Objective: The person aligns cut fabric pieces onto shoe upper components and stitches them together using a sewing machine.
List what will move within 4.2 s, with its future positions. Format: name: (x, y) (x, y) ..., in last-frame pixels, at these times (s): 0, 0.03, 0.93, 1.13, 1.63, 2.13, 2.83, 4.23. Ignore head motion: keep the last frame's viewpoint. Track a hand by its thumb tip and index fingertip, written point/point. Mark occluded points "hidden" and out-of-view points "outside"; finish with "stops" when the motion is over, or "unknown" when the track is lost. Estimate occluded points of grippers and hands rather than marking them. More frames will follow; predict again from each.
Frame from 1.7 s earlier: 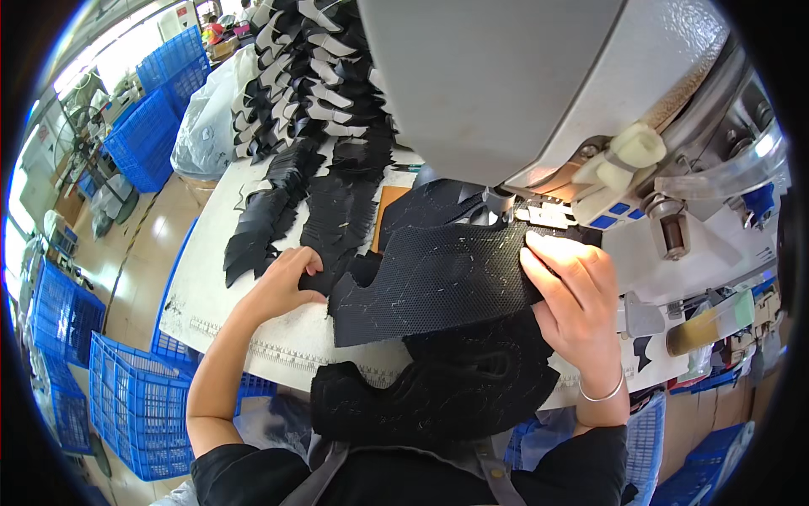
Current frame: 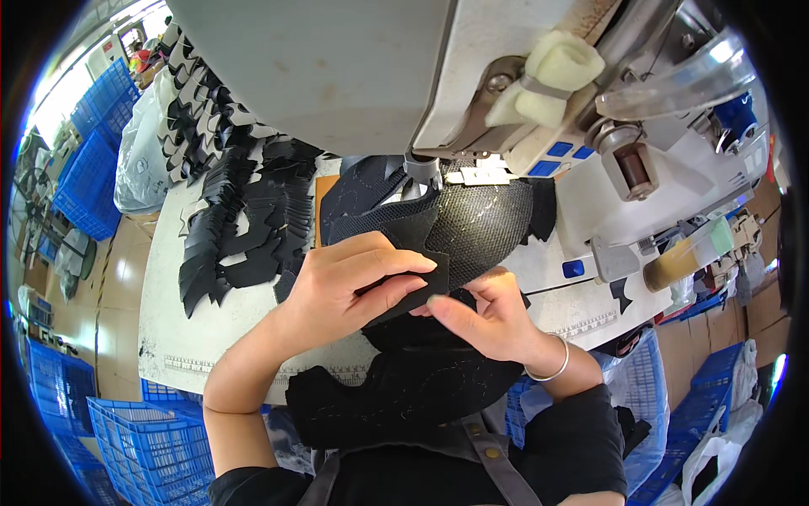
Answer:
black mesh shoe upper: (465, 240) (464, 240) (399, 267) (400, 266) (402, 259) (414, 252) (460, 218) (456, 208)
black cut overlay piece: (415, 250) (413, 250) (418, 293) (422, 292) (431, 273) (441, 258) (449, 221) (426, 205)
left hand: (413, 285)/(425, 265) (413, 286)/(425, 265) (430, 230)/(376, 225) (432, 227)/(399, 236) (432, 197)/(432, 216) (437, 209)/(429, 202) (419, 263)/(441, 226) (379, 192)/(403, 194)
right hand: (427, 305)/(422, 300) (427, 303)/(422, 305) (450, 287)/(442, 326) (455, 283)/(445, 322) (467, 252)/(461, 284) (476, 225)/(478, 256) (461, 234)/(460, 259) (471, 246)/(461, 231)

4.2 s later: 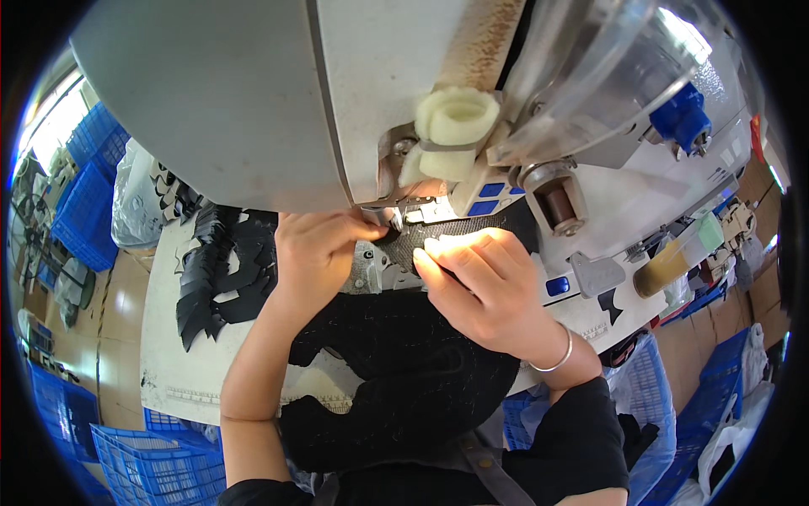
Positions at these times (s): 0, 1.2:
black mesh shoe upper: (423, 240) (480, 235)
left hand: (351, 229)/(372, 231) (329, 216)/(332, 203)
right hand: (440, 276)/(427, 264) (494, 212)/(494, 186)

